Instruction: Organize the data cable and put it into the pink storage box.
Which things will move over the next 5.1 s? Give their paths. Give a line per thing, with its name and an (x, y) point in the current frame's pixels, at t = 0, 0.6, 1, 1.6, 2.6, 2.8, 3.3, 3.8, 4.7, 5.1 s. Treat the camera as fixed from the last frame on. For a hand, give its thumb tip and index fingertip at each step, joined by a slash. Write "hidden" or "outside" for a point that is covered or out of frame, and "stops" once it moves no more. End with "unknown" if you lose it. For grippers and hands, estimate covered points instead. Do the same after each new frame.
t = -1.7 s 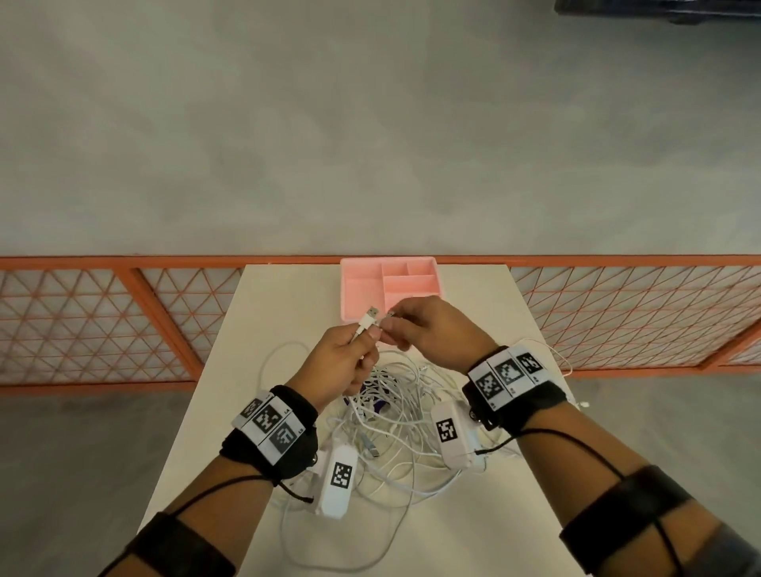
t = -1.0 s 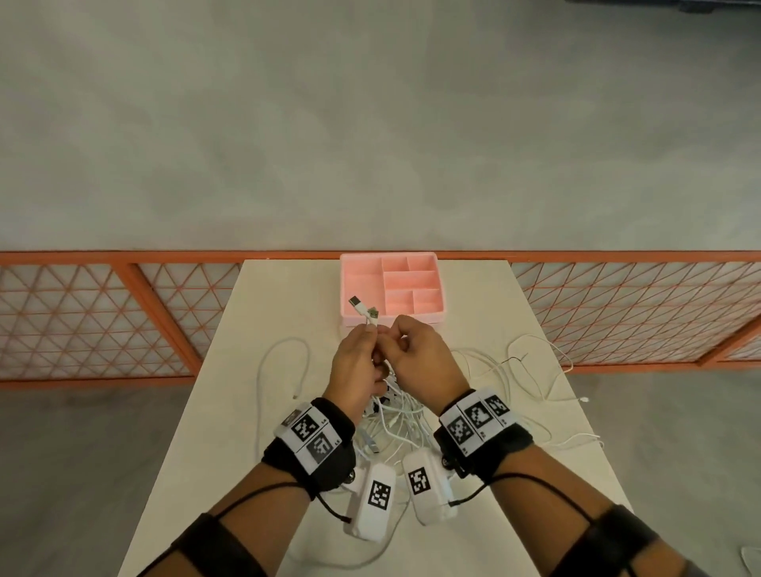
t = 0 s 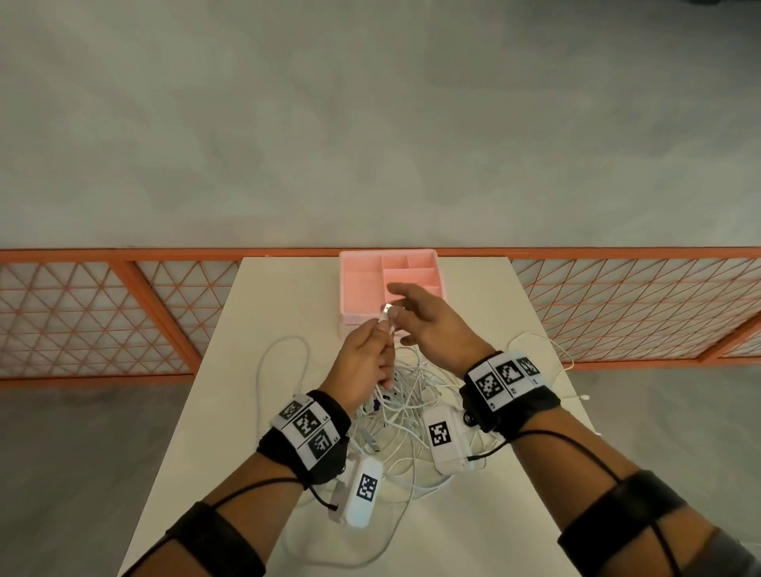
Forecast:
bunch of white data cables: (395, 410) (393, 412) (404, 406) (407, 407) (373, 410) (378, 408) (392, 400) (385, 408) (398, 415) (395, 417)
left hand: (384, 323)/(391, 345) (388, 320)/(399, 335) (268, 243)/(278, 251) (316, 325)/(316, 338) (327, 345)/(321, 364) (341, 324)/(348, 330) (370, 297)/(377, 305) (289, 248)/(300, 256) (377, 309)/(394, 317) (356, 347)/(369, 365)
right hand: (389, 310)/(384, 290) (376, 310)/(383, 287) (447, 356)/(465, 373) (644, 363)/(664, 388) (389, 349)/(392, 358) (377, 348)/(381, 355) (402, 205)/(409, 216) (448, 343)/(460, 365) (381, 273)/(379, 263) (432, 202)/(425, 202)

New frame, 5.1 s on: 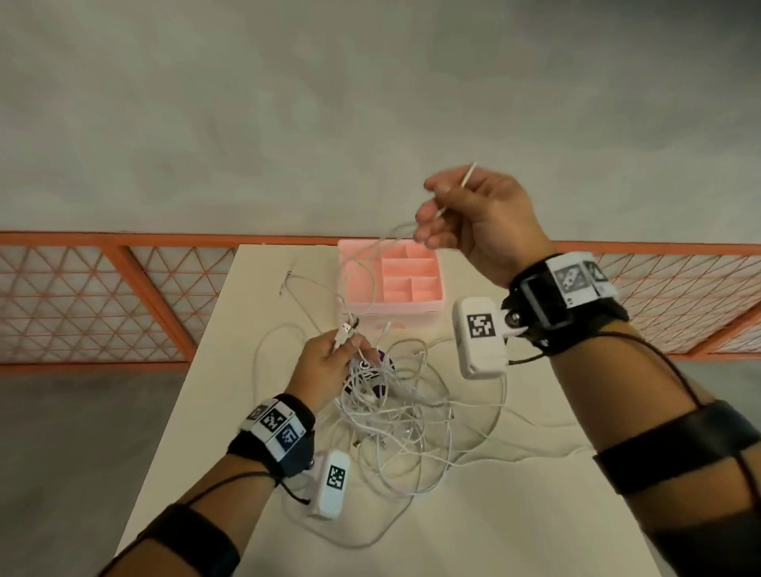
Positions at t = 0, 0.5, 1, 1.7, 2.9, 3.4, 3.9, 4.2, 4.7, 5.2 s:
bunch of white data cables: (395, 404) (385, 389) (374, 402) (382, 390) (388, 412) (392, 412) (380, 394) (379, 387) (382, 399) (386, 390)
left hand: (355, 335)/(368, 353) (345, 289)/(356, 304) (330, 296)/(343, 306) (282, 244)/(298, 257) (364, 343)/(374, 352) (360, 339)/(375, 321) (365, 293)/(375, 296) (343, 292)/(354, 293) (283, 231)/(298, 234) (338, 275)/(353, 276)
right hand: (437, 188)/(430, 188) (409, 266)/(403, 267) (364, 354)/(353, 320) (468, 392)/(446, 380) (444, 169)/(429, 191) (484, 124)/(458, 147) (376, 328)/(385, 312) (395, 317)/(390, 314) (467, 364)/(463, 373) (412, 348)/(408, 315)

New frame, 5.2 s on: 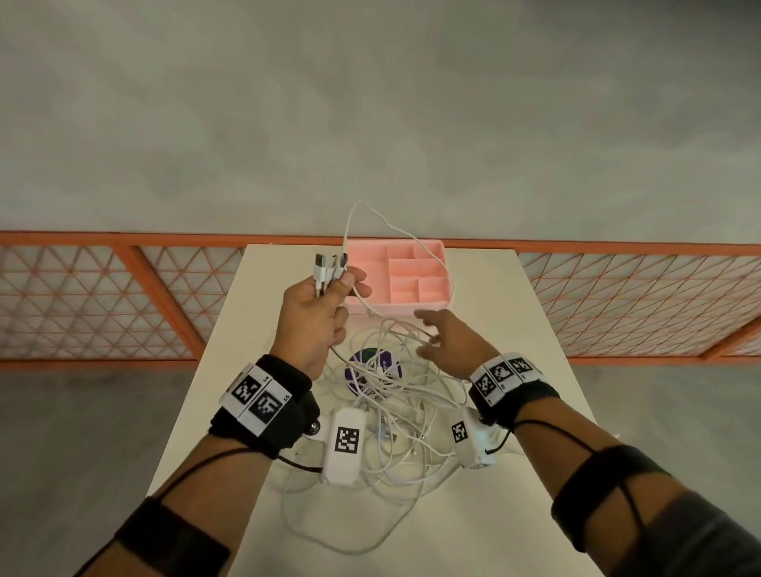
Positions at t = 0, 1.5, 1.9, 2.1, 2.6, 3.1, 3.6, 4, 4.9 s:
bunch of white data cables: (392, 393) (385, 409) (385, 413) (386, 411) (384, 403) (394, 376) (409, 380) (410, 389) (413, 384)
left hand: (344, 276)/(359, 277) (358, 308)/(369, 327) (379, 315)/(388, 336) (385, 318)/(391, 340) (355, 293)/(368, 309) (217, 265)/(234, 274) (248, 280)/(262, 289) (280, 267)/(293, 280) (276, 226)/(294, 249)
right hand: (418, 350)/(415, 316) (370, 331)/(374, 338) (375, 296)/(368, 277) (379, 298)/(364, 287) (356, 315)/(351, 286) (504, 322)/(526, 338) (589, 230)/(598, 261) (488, 330)/(518, 349) (478, 376)/(485, 370)

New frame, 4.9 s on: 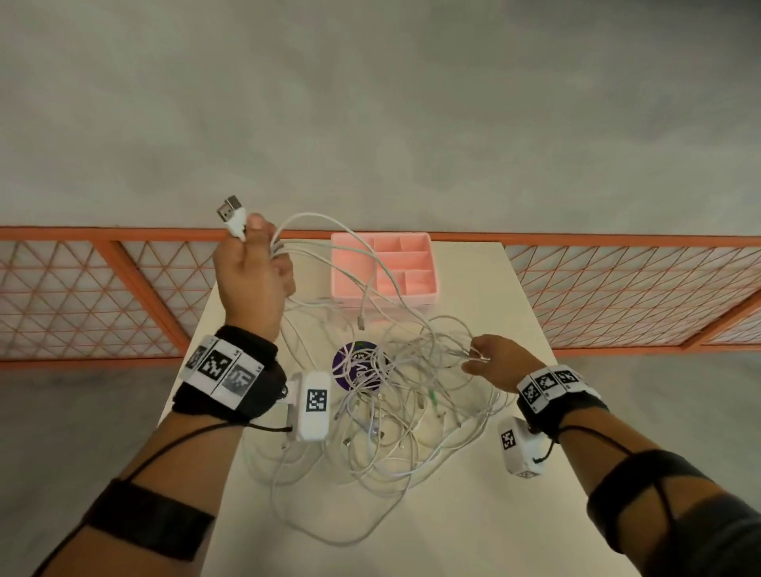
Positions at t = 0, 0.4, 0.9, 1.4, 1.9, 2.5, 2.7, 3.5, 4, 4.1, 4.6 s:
bunch of white data cables: (398, 375) (398, 369) (394, 378) (376, 391) (368, 400) (365, 405) (373, 397) (371, 387) (375, 387) (381, 387) (381, 391)
left hand: (256, 217)/(275, 240) (304, 252)/(312, 277) (291, 283)/(295, 306) (319, 275)/(333, 293) (317, 285)/(337, 302) (350, 298)/(358, 327) (298, 274)/(311, 295) (271, 272)/(282, 288) (273, 282)/(286, 303) (275, 284)/(288, 304) (286, 287)/(299, 309)
right hand: (463, 367)/(470, 361) (440, 231)/(431, 210) (492, 194)/(487, 180) (356, 305)/(343, 308) (344, 360)/(347, 375) (343, 380)/(354, 387) (356, 360)/(371, 373) (386, 265)/(362, 242) (423, 220)/(406, 191) (429, 230)/(405, 220) (446, 269)/(430, 272)

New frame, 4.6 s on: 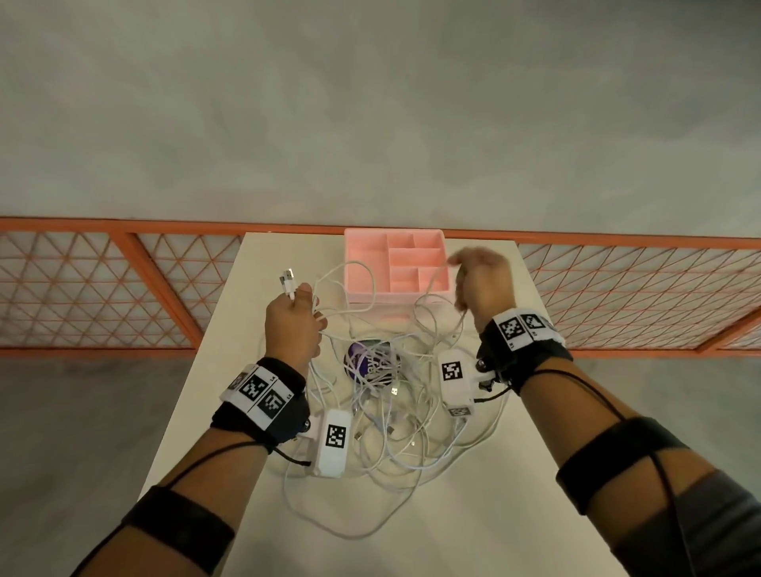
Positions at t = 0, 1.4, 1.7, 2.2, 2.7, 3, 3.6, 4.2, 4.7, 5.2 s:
bunch of white data cables: (395, 387) (438, 387) (412, 391) (410, 384) (423, 381) (416, 393) (387, 396) (388, 396) (388, 402) (390, 404)
left hand: (302, 281)/(315, 303) (422, 294)/(428, 316) (403, 289)/(414, 309) (276, 236)/(298, 257) (357, 274)/(371, 295) (366, 293)/(378, 302) (368, 312)/(379, 320) (369, 304)/(388, 327) (384, 319)/(386, 335) (375, 330)/(378, 342)
right hand: (463, 266)/(446, 269) (538, 272)/(531, 269) (401, 349)/(401, 324) (620, 308)/(620, 319) (681, 349)/(675, 353) (574, 432)/(559, 418) (377, 300)/(362, 289) (376, 301)/(369, 285) (362, 295)/(360, 298) (370, 304)/(360, 305)

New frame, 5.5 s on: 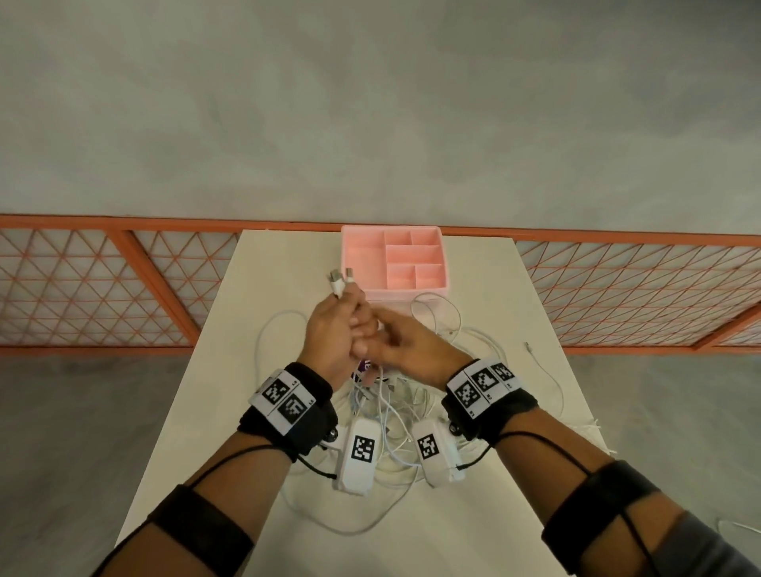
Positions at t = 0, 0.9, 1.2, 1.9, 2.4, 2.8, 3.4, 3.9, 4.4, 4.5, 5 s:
bunch of white data cables: (390, 402) (408, 404) (403, 400) (396, 394) (385, 400) (391, 401) (398, 392) (395, 393) (395, 402) (395, 401) (399, 391)
left hand: (354, 285)/(367, 302) (366, 346)/(367, 368) (364, 336)/(368, 358) (353, 314)/(361, 326) (321, 303)/(341, 313) (326, 300)/(344, 311) (362, 298)/(358, 309) (361, 308)/(371, 318) (380, 313)/(381, 329) (371, 309)/(377, 318) (351, 310)/(358, 317)
right hand: (353, 346)/(352, 321) (493, 441)/(506, 427) (442, 378)/(433, 365) (405, 283)/(395, 264) (379, 347)/(358, 346) (388, 359)/(371, 358) (439, 320)/(417, 312) (458, 237)/(459, 216) (389, 316)/(399, 325) (394, 285)/(398, 307) (486, 254)/(502, 227)

